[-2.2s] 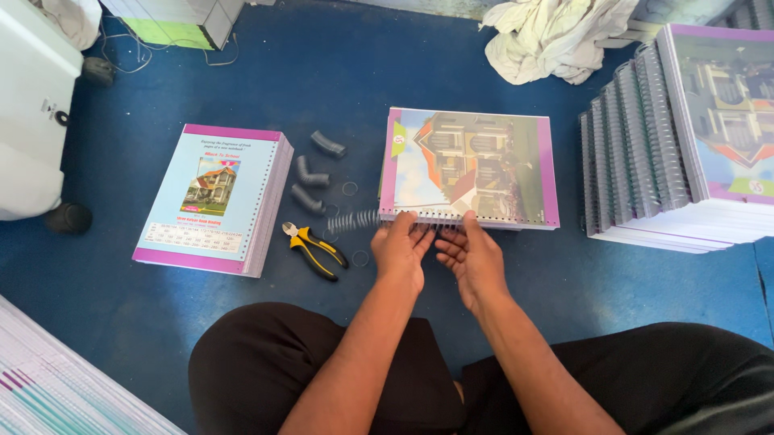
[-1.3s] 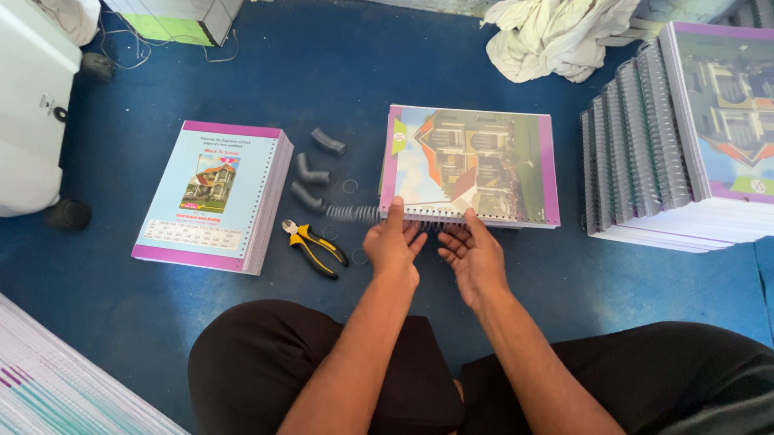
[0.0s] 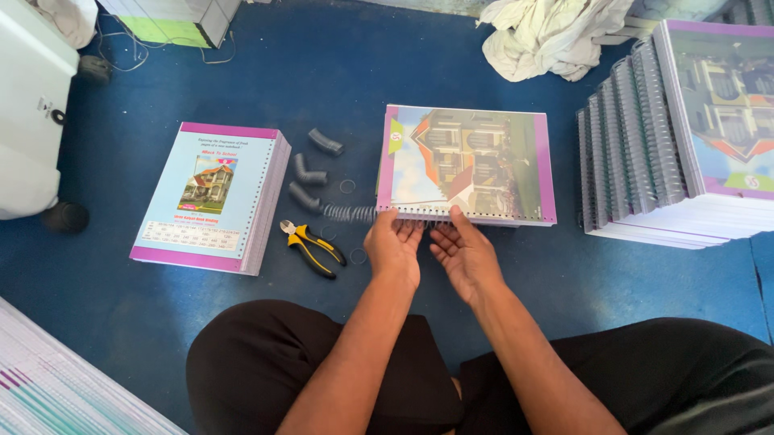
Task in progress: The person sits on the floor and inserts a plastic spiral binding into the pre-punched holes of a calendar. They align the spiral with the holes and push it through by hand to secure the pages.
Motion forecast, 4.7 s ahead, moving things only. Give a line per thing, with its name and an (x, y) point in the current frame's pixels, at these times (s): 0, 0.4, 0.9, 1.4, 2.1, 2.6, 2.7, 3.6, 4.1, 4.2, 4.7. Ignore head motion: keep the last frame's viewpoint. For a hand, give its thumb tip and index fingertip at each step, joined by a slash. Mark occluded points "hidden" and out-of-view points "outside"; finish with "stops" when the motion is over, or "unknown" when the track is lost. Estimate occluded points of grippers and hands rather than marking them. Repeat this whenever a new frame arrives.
clear plastic spiral coil: (380, 215) (382, 216) (383, 214) (381, 215) (396, 215) (396, 215) (397, 216) (405, 216) (394, 215) stops
left hand: (390, 208)/(398, 204) (391, 195)/(403, 208) (400, 208)/(399, 209) (391, 202)/(400, 204) (386, 197)/(400, 205) (389, 207)/(367, 217) (392, 201)/(375, 215) (400, 200)/(400, 209) (413, 206)/(413, 210) (414, 203)/(415, 213) (418, 214)/(415, 209)
right hand: (455, 209)/(446, 219) (442, 224)/(444, 214) (442, 218)/(440, 216) (448, 213)/(449, 219) (446, 216)/(447, 217) (448, 217)/(448, 220) (448, 222)/(448, 215) (475, 210)/(452, 217) (474, 211)/(456, 214) (473, 212)/(456, 215) (476, 205)/(453, 223)

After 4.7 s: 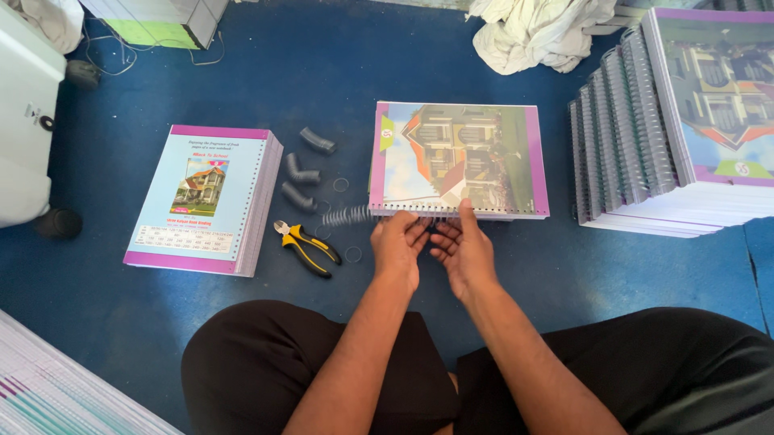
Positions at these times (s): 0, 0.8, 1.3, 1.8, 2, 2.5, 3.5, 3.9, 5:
left hand: (410, 212)/(408, 207) (392, 208)/(390, 203) (394, 203)/(393, 203) (388, 201)/(400, 202) (388, 207)/(392, 201) (393, 195)/(397, 215) (387, 197)/(395, 204) (390, 204)/(386, 203) (398, 198)/(396, 204)
right hand: (468, 202)/(446, 220) (469, 204)/(449, 215) (455, 205)/(443, 206) (444, 210)/(447, 208) (446, 205)/(446, 216) (437, 216)/(442, 207) (443, 208)/(443, 211) (446, 207)/(441, 214) (443, 214)/(445, 202)

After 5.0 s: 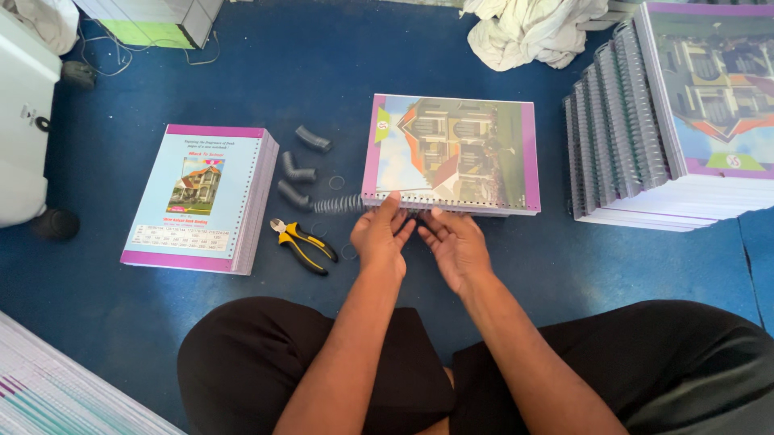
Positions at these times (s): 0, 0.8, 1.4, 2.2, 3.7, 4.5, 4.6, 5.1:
left hand: (394, 196)/(392, 202) (385, 189)/(386, 206) (374, 194)/(381, 192) (372, 192)/(384, 196) (372, 194)/(382, 197) (370, 195)/(381, 194) (378, 199)/(383, 194) (378, 189)/(386, 203)
right hand: (438, 210)/(440, 199) (447, 200)/(439, 211) (463, 195)/(442, 216) (463, 194)/(440, 215) (446, 199)/(441, 214) (442, 201)/(442, 213) (442, 200)/(442, 213) (462, 199)/(442, 206)

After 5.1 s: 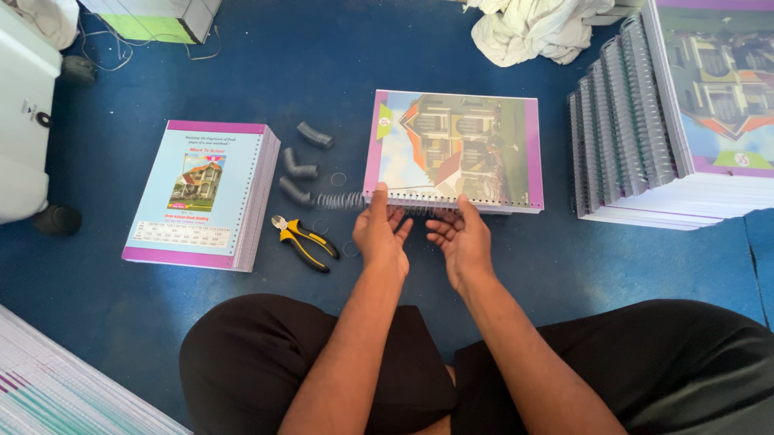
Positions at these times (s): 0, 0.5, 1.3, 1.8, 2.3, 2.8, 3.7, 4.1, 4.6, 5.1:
right hand: (464, 197)/(444, 204) (466, 195)/(444, 208) (446, 200)/(435, 207) (440, 202)/(436, 208) (435, 210)/(439, 200) (439, 203)/(432, 206) (436, 211)/(440, 196) (439, 204)/(441, 207) (437, 207)/(443, 198) (442, 199)/(437, 208)

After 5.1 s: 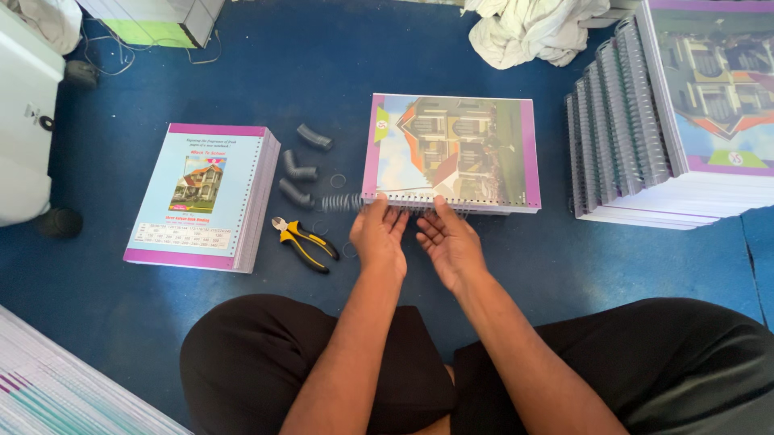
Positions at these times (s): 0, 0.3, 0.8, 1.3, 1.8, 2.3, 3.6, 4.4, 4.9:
right hand: (439, 200)/(435, 209) (436, 207)/(439, 203) (457, 197)/(439, 208) (470, 194)/(441, 209) (470, 194)/(446, 210) (473, 199)/(455, 204) stops

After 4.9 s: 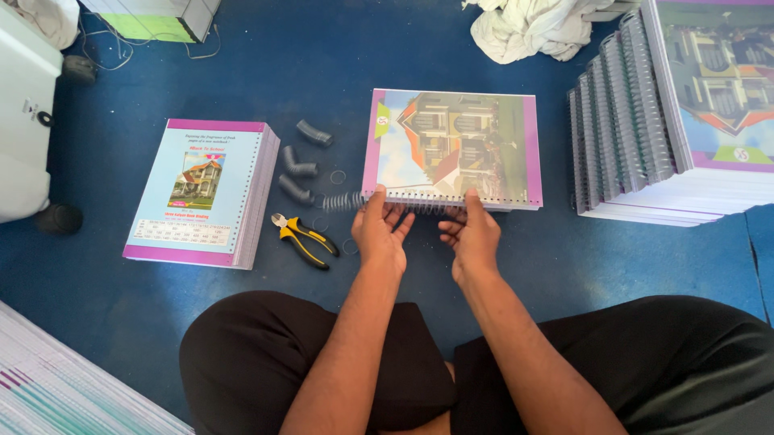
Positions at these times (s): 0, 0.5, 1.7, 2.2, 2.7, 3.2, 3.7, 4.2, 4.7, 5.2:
right hand: (473, 191)/(454, 202) (471, 193)/(458, 197) (449, 190)/(438, 203) (434, 204)/(439, 195) (441, 192)/(434, 208) (437, 201)/(441, 200) (439, 203)/(440, 194) (446, 194)/(442, 207) (439, 200)/(445, 198) (470, 193)/(451, 196)

